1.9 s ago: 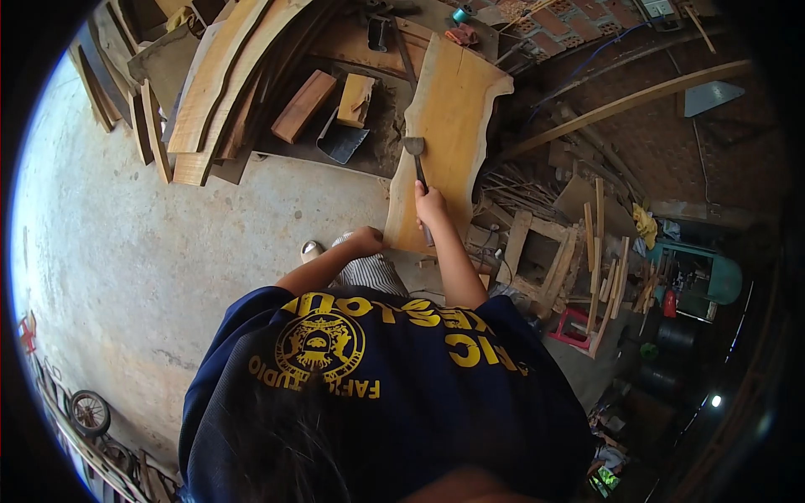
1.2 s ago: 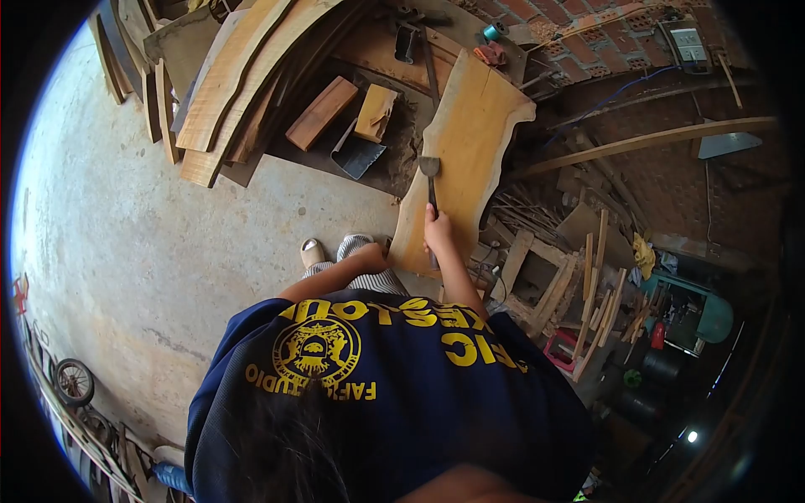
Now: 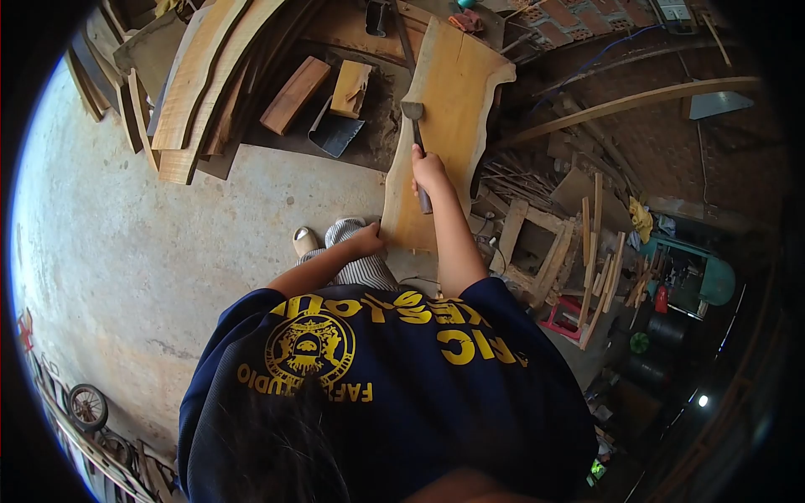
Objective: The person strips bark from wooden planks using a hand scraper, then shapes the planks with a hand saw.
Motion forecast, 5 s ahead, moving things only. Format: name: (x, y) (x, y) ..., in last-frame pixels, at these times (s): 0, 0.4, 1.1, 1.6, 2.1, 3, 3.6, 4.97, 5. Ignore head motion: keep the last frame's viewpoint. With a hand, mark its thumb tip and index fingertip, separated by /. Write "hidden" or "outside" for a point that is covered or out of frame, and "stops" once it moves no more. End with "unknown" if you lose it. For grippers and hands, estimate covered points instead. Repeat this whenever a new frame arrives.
wide live-edge wooden plank with a dark knot: (447, 130) (436, 131) (411, 152) (489, 200) (465, 199) (442, 142) (421, 138) stops
hand scraper with a wide metal blade: (419, 145) (448, 215) (437, 226) hidden hidden (494, 263) (448, 293) (439, 248) (439, 248)
left hand: (388, 251)/(382, 239) (387, 225)/(383, 216) (342, 259)/(334, 226) (476, 346)/(508, 340) (440, 354)/(469, 363) (459, 285)/(467, 285) (437, 261)/(463, 251) (414, 115)/(419, 92) (414, 115)/(419, 92)
right hand: (414, 147)/(415, 168) (442, 218)/(440, 236) (425, 237)/(419, 250) (452, 242)/(430, 247) (514, 238)/(496, 227) (475, 266)/(468, 267) (437, 308)/(434, 312) (435, 257)/(434, 265) (434, 261)/(433, 269)

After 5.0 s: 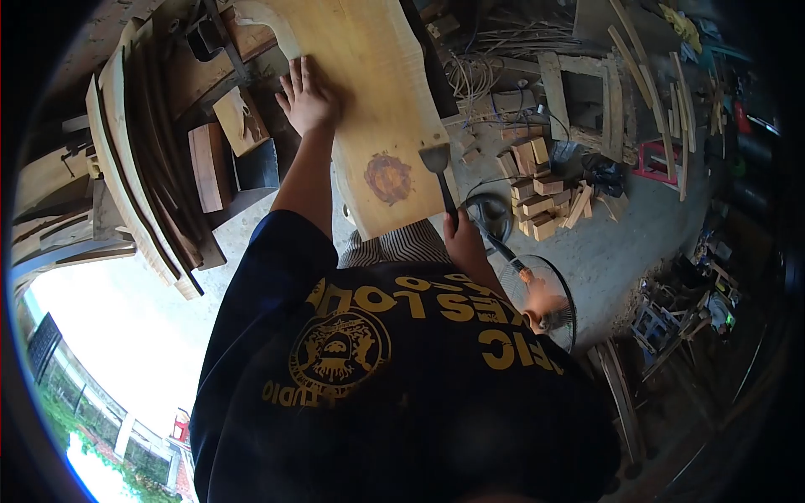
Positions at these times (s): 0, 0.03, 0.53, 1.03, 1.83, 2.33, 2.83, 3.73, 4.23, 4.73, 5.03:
hand scraper with a wide metal blade: (447, 195) (446, 194) (416, 101) (401, 56) outside outside (407, 92) (348, 44) (300, 43) (292, 34) (308, 41)
right hand: (444, 211)/(452, 214) (445, 216)/(453, 218) (416, 120)/(430, 130) (401, 68)/(413, 79) (378, 3)/(391, 24) outside/(391, 19) (406, 106)/(418, 119) (346, 55)/(366, 69) (298, 55)/(320, 68) (298, 46)/(322, 49) (311, 52)/(333, 48)

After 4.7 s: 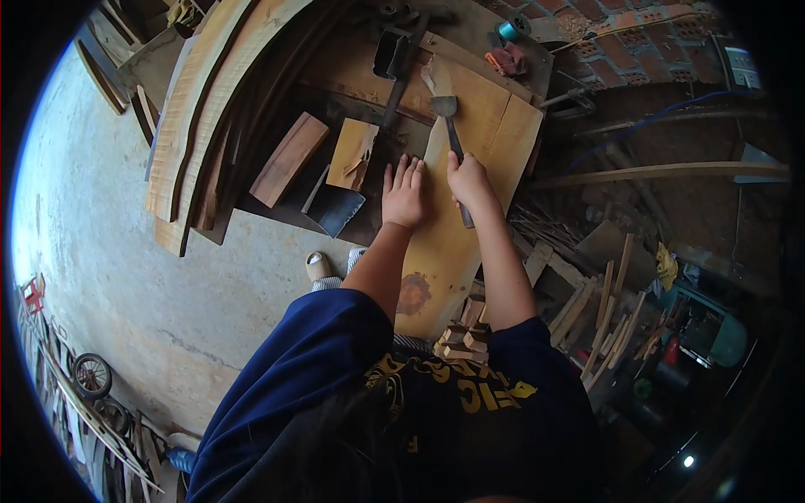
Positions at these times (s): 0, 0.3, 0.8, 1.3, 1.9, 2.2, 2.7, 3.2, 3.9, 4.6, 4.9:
hand scraper with a wide metal blade: (454, 141) (451, 151) (452, 158) (459, 149) (457, 128) (461, 116) (462, 292) (423, 318) (409, 304) (412, 307) (411, 323)
right hand: (452, 157)/(457, 172) (447, 163)/(457, 171) (450, 175)/(459, 181) (457, 163)/(463, 172) (461, 141)/(473, 148) (462, 131)/(478, 137) (459, 303)/(457, 311) (420, 338)/(423, 343) (405, 328)/(409, 336) (406, 330)/(409, 336) (407, 339)/(411, 344)

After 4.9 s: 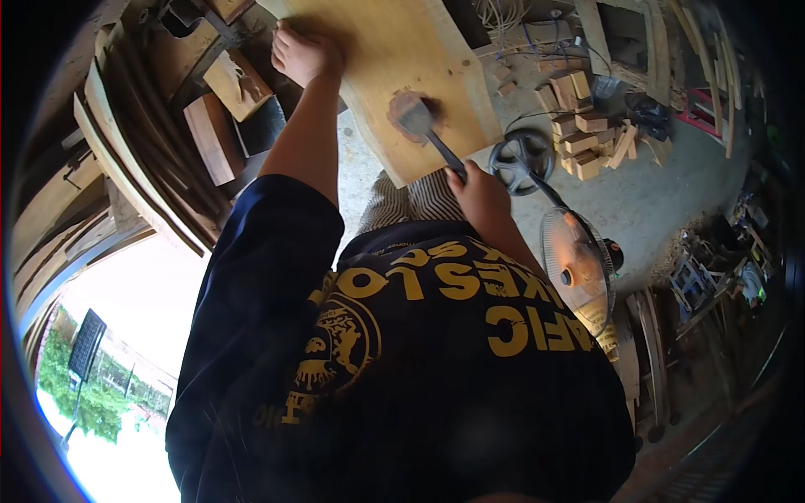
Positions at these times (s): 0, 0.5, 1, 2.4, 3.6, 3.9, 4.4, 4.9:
hand scraper with a wide metal blade: (444, 151) (480, 177) (513, 170) (346, 65) (306, 28) (314, 41) outside outside
left hand: (303, 33)/(283, 22) (306, 32)/(281, 21) (417, 203)/(441, 192) (353, 187)/(360, 179) (315, 75)/(362, 82) (322, 93)/(365, 94) (264, 24)/(308, 21) (253, 6)/(291, 1)
right hand: (450, 172)/(466, 174) (481, 200)/(495, 202) (516, 191)/(528, 196) (340, 79)/(363, 88) (304, 42)/(329, 46) (317, 58)/(340, 61) outside outside

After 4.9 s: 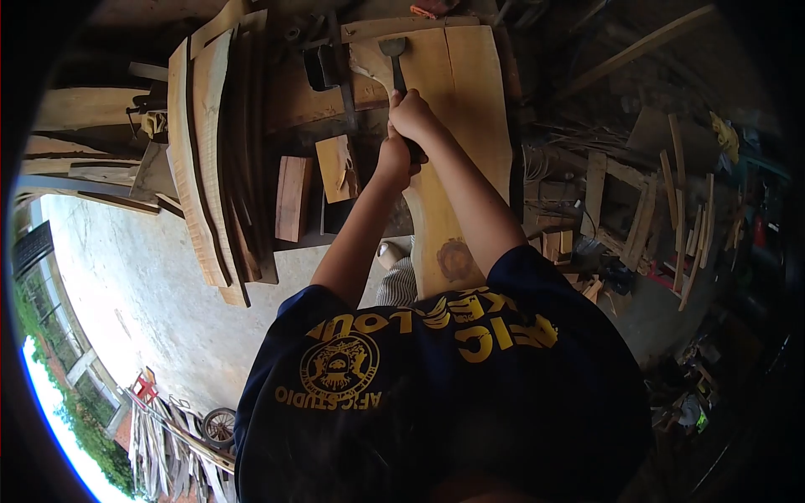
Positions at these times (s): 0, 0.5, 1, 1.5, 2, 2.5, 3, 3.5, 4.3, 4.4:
hand scraper with a wide metal blade: (400, 80) (426, 129) (424, 144) (436, 193) (378, 218) (375, 208) (348, 203) (353, 154) (339, 167) (333, 174)
left hand: (392, 120)/(419, 136) (404, 232)/(397, 231) (360, 179)/(326, 157) (374, 216)/(367, 196) (332, 165)/(311, 147) (325, 157)/(306, 141) (328, 158)/(304, 144) (328, 158)/(302, 144) (337, 152)/(303, 135) (334, 151)/(306, 136)
right hand: (394, 95)/(404, 104) (424, 145)/(429, 154) (414, 171)/(430, 169) (431, 217)/(437, 217) (384, 219)/(386, 235) (378, 210)/(378, 228) (396, 177)/(353, 183) (337, 151)/(356, 135) (323, 161)/(326, 152) (320, 167)/(319, 157)

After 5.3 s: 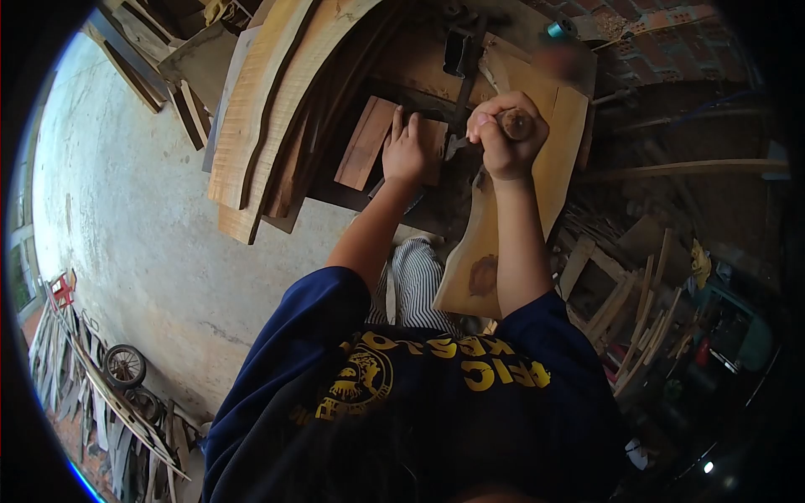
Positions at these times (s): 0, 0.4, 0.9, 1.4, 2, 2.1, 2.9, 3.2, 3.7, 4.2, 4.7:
hand scraper with a wide metal blade: (484, 135) (464, 128) (475, 133) (464, 142) (492, 155) (488, 150) (464, 167) hidden hidden hidden hidden
left hand: (431, 143)/(414, 114) (432, 140)/(416, 115) (427, 140)/(417, 115) (427, 139)/(416, 115) (432, 140)/(420, 113) (431, 141)/(421, 114) (435, 148)/(423, 118) (511, 242)/(523, 222) (372, 425)/(383, 425) (282, 427)/(288, 425) (236, 440)/(239, 437)
right hand: (475, 117)/(482, 117) (451, 114)/(455, 114) (472, 116)/(478, 112) (457, 132)/(465, 128) (448, 216)/(445, 213) (443, 219)/(441, 218) (409, 243)/(407, 229) (389, 344)/(400, 329) (226, 370)/(228, 368) (196, 383)/(198, 380) (157, 353)/(159, 348)

